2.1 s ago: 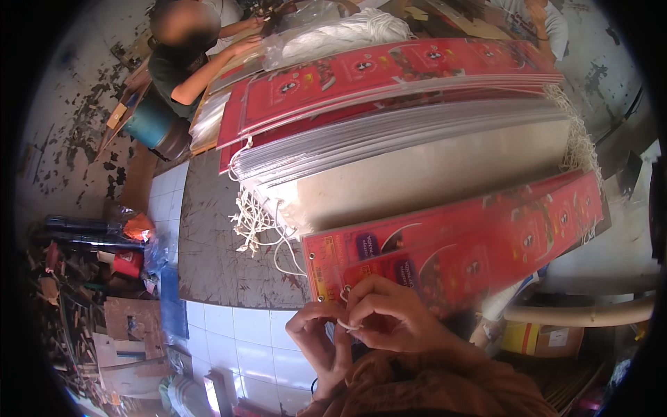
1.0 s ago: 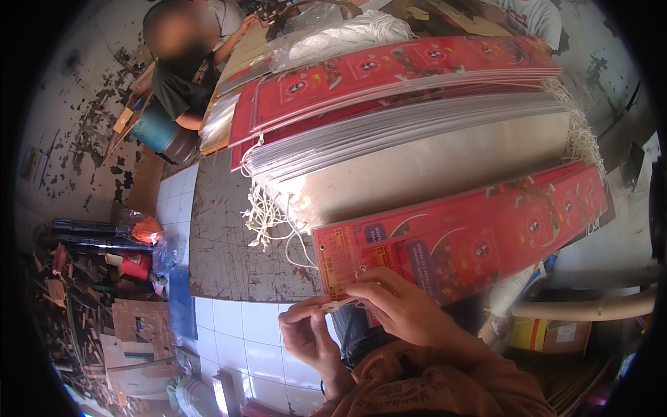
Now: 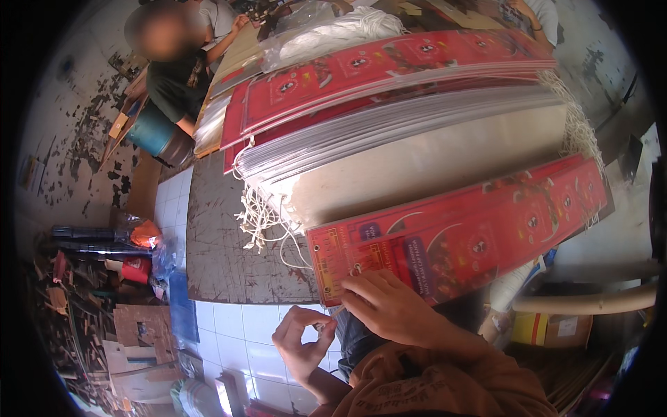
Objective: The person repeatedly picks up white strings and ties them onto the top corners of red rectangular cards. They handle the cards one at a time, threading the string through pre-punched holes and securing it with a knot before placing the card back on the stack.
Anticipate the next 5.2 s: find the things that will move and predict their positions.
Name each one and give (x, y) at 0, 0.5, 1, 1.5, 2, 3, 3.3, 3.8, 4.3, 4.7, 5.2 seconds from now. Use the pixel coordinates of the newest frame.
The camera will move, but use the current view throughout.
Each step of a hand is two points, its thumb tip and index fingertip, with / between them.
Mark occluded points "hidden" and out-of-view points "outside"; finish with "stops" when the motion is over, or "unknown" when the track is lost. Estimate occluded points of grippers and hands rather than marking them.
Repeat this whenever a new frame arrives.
long red card with white back: (486, 235) (490, 248) (436, 174) (430, 168) (438, 164) (430, 176) (416, 171) (417, 165) (427, 163) stops
long red card with white back: (406, 220) (406, 220) (406, 220) (406, 220) (461, 233) stops
white string: (327, 321) (321, 301) (288, 272) (284, 249) hidden hidden hidden hidden hidden hidden hidden
thick stack of white-backed strung cards: (404, 131) (404, 131) (404, 131) (404, 131) (404, 131) (411, 142) (403, 150) (402, 141) (413, 132) stops
thin stack of red cards: (448, 221) (448, 221) (448, 221) (448, 221) (460, 236) (461, 242) stops
left hand: (335, 320)/(324, 317) (284, 307)/(282, 308) (285, 311)/(262, 287) (304, 308)/(288, 276) (291, 277)/(304, 250) (308, 229)/(235, 173) (299, 230)/(242, 185) (305, 212)/(259, 182) (270, 262)/(241, 241) (293, 279)/(280, 262) (278, 300)/(279, 288)
right hand: (357, 312)/(344, 295) (459, 302)/(469, 264) (382, 201)/(402, 189) (437, 202)/(422, 163) (488, 263)/(500, 230) (511, 151)/(487, 89) (507, 148)/(492, 96) (509, 138)/(499, 90) (518, 158)/(512, 111) (583, 238)/(586, 231) (589, 228)/(593, 229)

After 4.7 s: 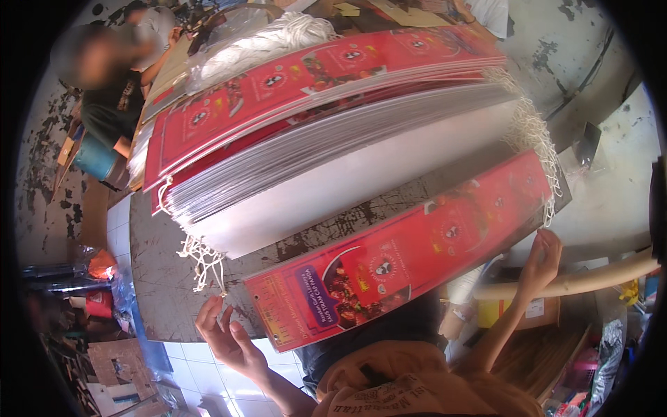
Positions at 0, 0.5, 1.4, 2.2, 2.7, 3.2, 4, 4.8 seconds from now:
long red card with white back: (406, 254) (406, 254) (396, 262) (401, 257) (398, 257) (399, 260) (397, 268) (402, 266)
white string: hidden hidden hidden hidden (525, 254) (452, 257) (307, 342) (286, 355)
left hand: (231, 321)/(218, 302) (223, 340)/(223, 326) (284, 341)/(269, 333) (286, 336)/(280, 346) (287, 334)/(273, 339) (273, 347)/(281, 342) (287, 353)/(298, 352) (341, 367)/(339, 365)
right hand: (539, 238)/(542, 230) (545, 221)/(549, 221) (547, 217)/(556, 212) (585, 224)/(582, 213) (493, 314)/(498, 280) (411, 265)/(405, 255) (313, 343)/(303, 338) (295, 355)/(287, 352)

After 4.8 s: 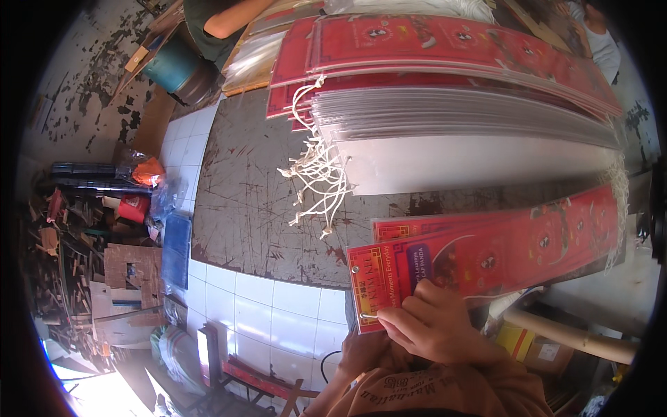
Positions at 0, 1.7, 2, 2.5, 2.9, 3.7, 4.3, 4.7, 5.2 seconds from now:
long red card with white back: (492, 259) (492, 260) (493, 262) (492, 263) (486, 272) (499, 267) stops
white string: (380, 317) (363, 318) (363, 320) (354, 315) (435, 320) (400, 328) (376, 308) (370, 307) (362, 313)
left hand: (388, 341)/(387, 338) (357, 318)/(364, 307) (359, 320)/(365, 311) (317, 301)/(323, 299) (304, 300)/(311, 301) (345, 298)/(341, 276) (352, 288)/(359, 274) (350, 284)/(360, 275) (343, 284)/(346, 282)
right hand: (387, 319)/(388, 315) (381, 337)/(374, 318) (378, 342)/(373, 325) (385, 334)/(398, 326) (563, 276)/(549, 288) (427, 297)/(418, 276) (389, 305)/(377, 280) (382, 306)/(372, 285) (372, 315)/(364, 285)

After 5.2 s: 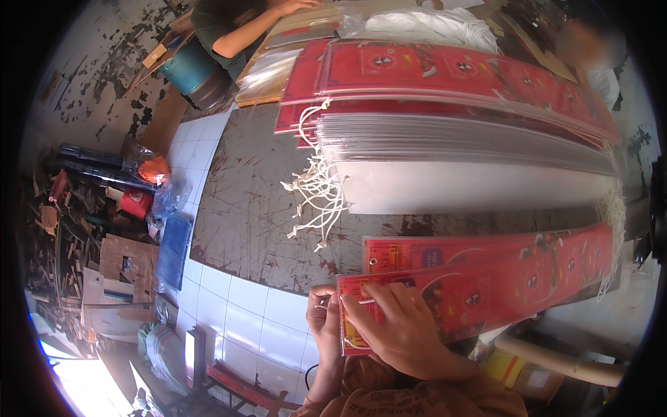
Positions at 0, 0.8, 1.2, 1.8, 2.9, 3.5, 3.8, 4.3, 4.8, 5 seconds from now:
long red card with white back: (482, 292) (494, 278) stops
white string: (348, 325) (319, 299) (382, 322) (367, 307) (370, 332) (350, 314) (354, 311) (358, 298) stops
left hand: (333, 296)/(336, 295) (244, 334)/(246, 334) (405, 361)/(397, 352) (380, 369)/(417, 339) (354, 376)/(384, 350) (340, 340)/(356, 331) (345, 325)/(343, 323) (357, 315)/(361, 312) (348, 313)/(342, 304) (348, 309)/(325, 293)
right hand: (357, 328)/(351, 297) (400, 333)/(430, 270) (409, 368)/(404, 355) (395, 353)/(405, 344) (377, 376)/(374, 376) (358, 351)/(359, 339) (358, 335)/(360, 323) (366, 312)/(373, 299) (361, 321)/(359, 304) (364, 319)/(360, 305)

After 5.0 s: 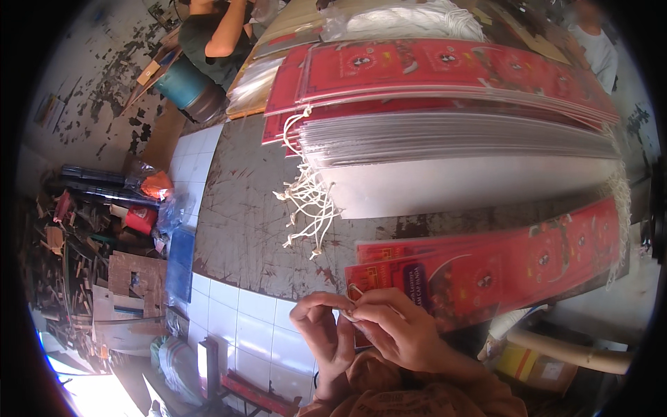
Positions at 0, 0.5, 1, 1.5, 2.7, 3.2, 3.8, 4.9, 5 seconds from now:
long red card with white back: (491, 276) (491, 276) (491, 276) (491, 276) (491, 276) (490, 277) (496, 277) (480, 191) (480, 190)
white string: (351, 303) (363, 305) (352, 301) (348, 303) (361, 299) (349, 319) (303, 232) stops
left hand: (346, 315)/(321, 300) (366, 318)/(353, 315) (347, 313)/(338, 310) (337, 312)/(329, 308) (369, 316)/(358, 308) (336, 335)/(326, 329) (285, 331)/(248, 293) (258, 317)/(261, 310) (266, 323)/(273, 317)
right hand: (361, 325)/(355, 311) (367, 319)/(366, 308) (369, 317)/(356, 305) (364, 317)/(355, 307) (375, 312)/(373, 313) (372, 325)/(355, 314) (413, 338)/(414, 314) (467, 187)/(468, 161) (480, 199)/(481, 172)

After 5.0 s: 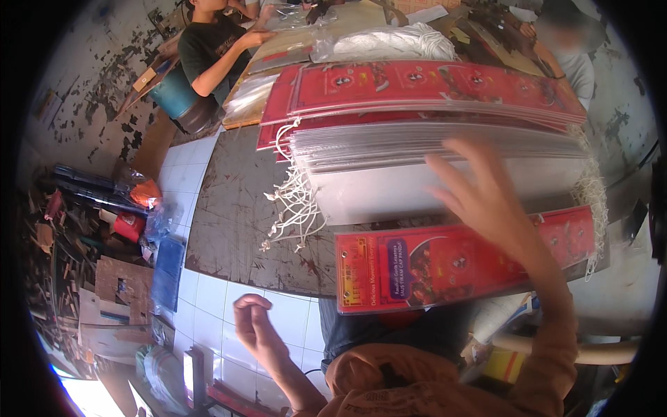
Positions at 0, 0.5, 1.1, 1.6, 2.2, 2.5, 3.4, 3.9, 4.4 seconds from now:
white string: hidden hidden hidden hidden hidden hidden (593, 263) (567, 261) (459, 252)
left hand: (255, 307)/(261, 303) (342, 412)/outside outside (392, 415)/outside (351, 352)/(383, 346) (325, 287)/(326, 286) (342, 295)/(333, 302) (337, 296)/(328, 300) (340, 300)/(328, 285)
right hand: (442, 195)/(439, 169) (520, 278)/(520, 271) (579, 280)/(590, 284) (575, 281)/(586, 284) (585, 284)/(592, 286) (586, 278)/(590, 274) (595, 279)/(598, 268) (561, 277)/(555, 273) (467, 267)/(467, 258)

